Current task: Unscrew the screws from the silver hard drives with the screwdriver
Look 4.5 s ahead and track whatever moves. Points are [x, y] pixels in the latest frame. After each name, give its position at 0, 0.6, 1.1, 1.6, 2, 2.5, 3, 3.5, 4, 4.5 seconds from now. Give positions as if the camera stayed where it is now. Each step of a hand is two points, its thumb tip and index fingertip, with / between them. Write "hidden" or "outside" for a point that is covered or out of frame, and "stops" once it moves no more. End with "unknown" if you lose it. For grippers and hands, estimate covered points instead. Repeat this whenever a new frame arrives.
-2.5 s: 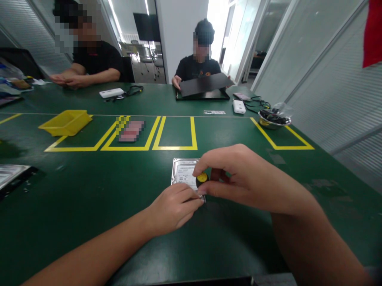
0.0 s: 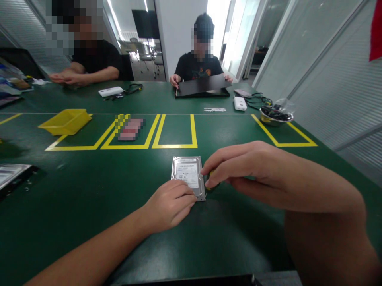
right hand: [230, 180]/[208, 193] [233, 179]/[222, 195] [232, 177]/[204, 188] [218, 182]/[205, 189] [211, 184]/[206, 188] [223, 179]/[209, 181] [206, 179]/[201, 181] [216, 179]/[202, 181] [210, 180]/[205, 186] [213, 177]/[204, 173]

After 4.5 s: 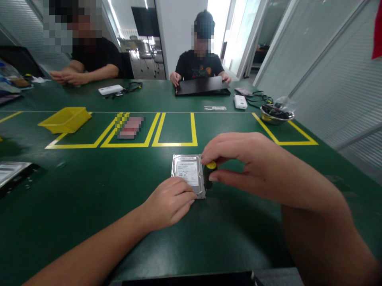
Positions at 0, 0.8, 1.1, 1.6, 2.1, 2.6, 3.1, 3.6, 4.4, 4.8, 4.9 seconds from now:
left hand: [190, 202]/[197, 199] [193, 204]/[205, 197] [193, 205]/[204, 198] [193, 205]/[204, 197] [193, 206]/[204, 198] [193, 204]/[203, 197] stops
right hand: [213, 174]/[204, 170] [205, 175]/[196, 173] [215, 178]/[199, 177] [220, 178]/[204, 182] [225, 180]/[208, 189] [226, 180]/[202, 183] [218, 174]/[210, 183] [211, 175]/[228, 179] [215, 172]/[220, 178] [223, 172]/[206, 184] [223, 172]/[207, 186]

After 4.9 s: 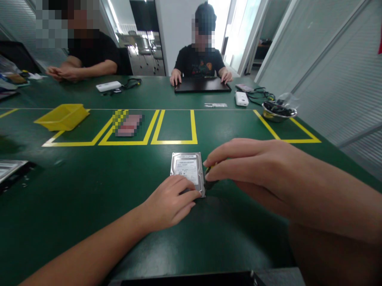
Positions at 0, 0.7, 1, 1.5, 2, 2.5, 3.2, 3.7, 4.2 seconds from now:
right hand: [226, 172]/[208, 187] [227, 173]/[205, 184] [227, 175]/[213, 183] [218, 170]/[225, 174] [229, 169]/[212, 183] [230, 170]/[215, 187] [221, 172]/[222, 174] [232, 172]/[210, 187] [231, 174]/[224, 195]

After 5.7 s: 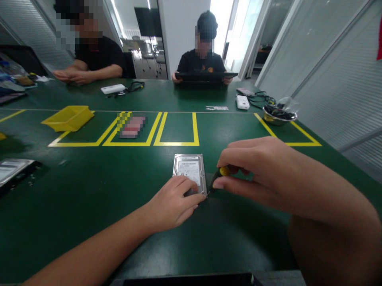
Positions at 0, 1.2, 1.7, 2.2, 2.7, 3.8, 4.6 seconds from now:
black and yellow screwdriver: [215, 180] [214, 182] [217, 183] [215, 182] [216, 182] [217, 139] [208, 142]
right hand: [218, 180]/[232, 180] [231, 173]/[210, 181] [224, 180]/[221, 180] [215, 177]/[230, 177] [216, 174]/[232, 175] [215, 142]/[224, 142] [208, 144]/[213, 144]

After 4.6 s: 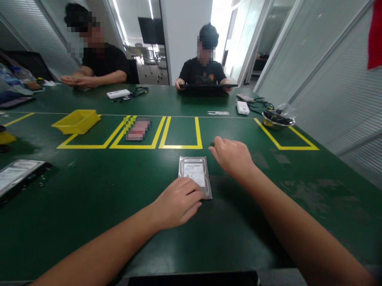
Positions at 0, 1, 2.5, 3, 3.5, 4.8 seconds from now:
black and yellow screwdriver: [213, 145] [215, 157] stops
silver hard drive: [194, 177] [194, 177] [193, 177] [192, 183] [190, 184] [192, 189]
left hand: [200, 203]/[205, 200] [197, 199]/[200, 196] [177, 170]/[180, 152] [175, 180]/[178, 157] [176, 185]/[179, 158] unknown
right hand: [212, 147]/[217, 147] [221, 164]/[225, 163] [201, 187]/[205, 160] [188, 196]/[195, 162] [179, 200]/[181, 162] [187, 204]/[187, 164]

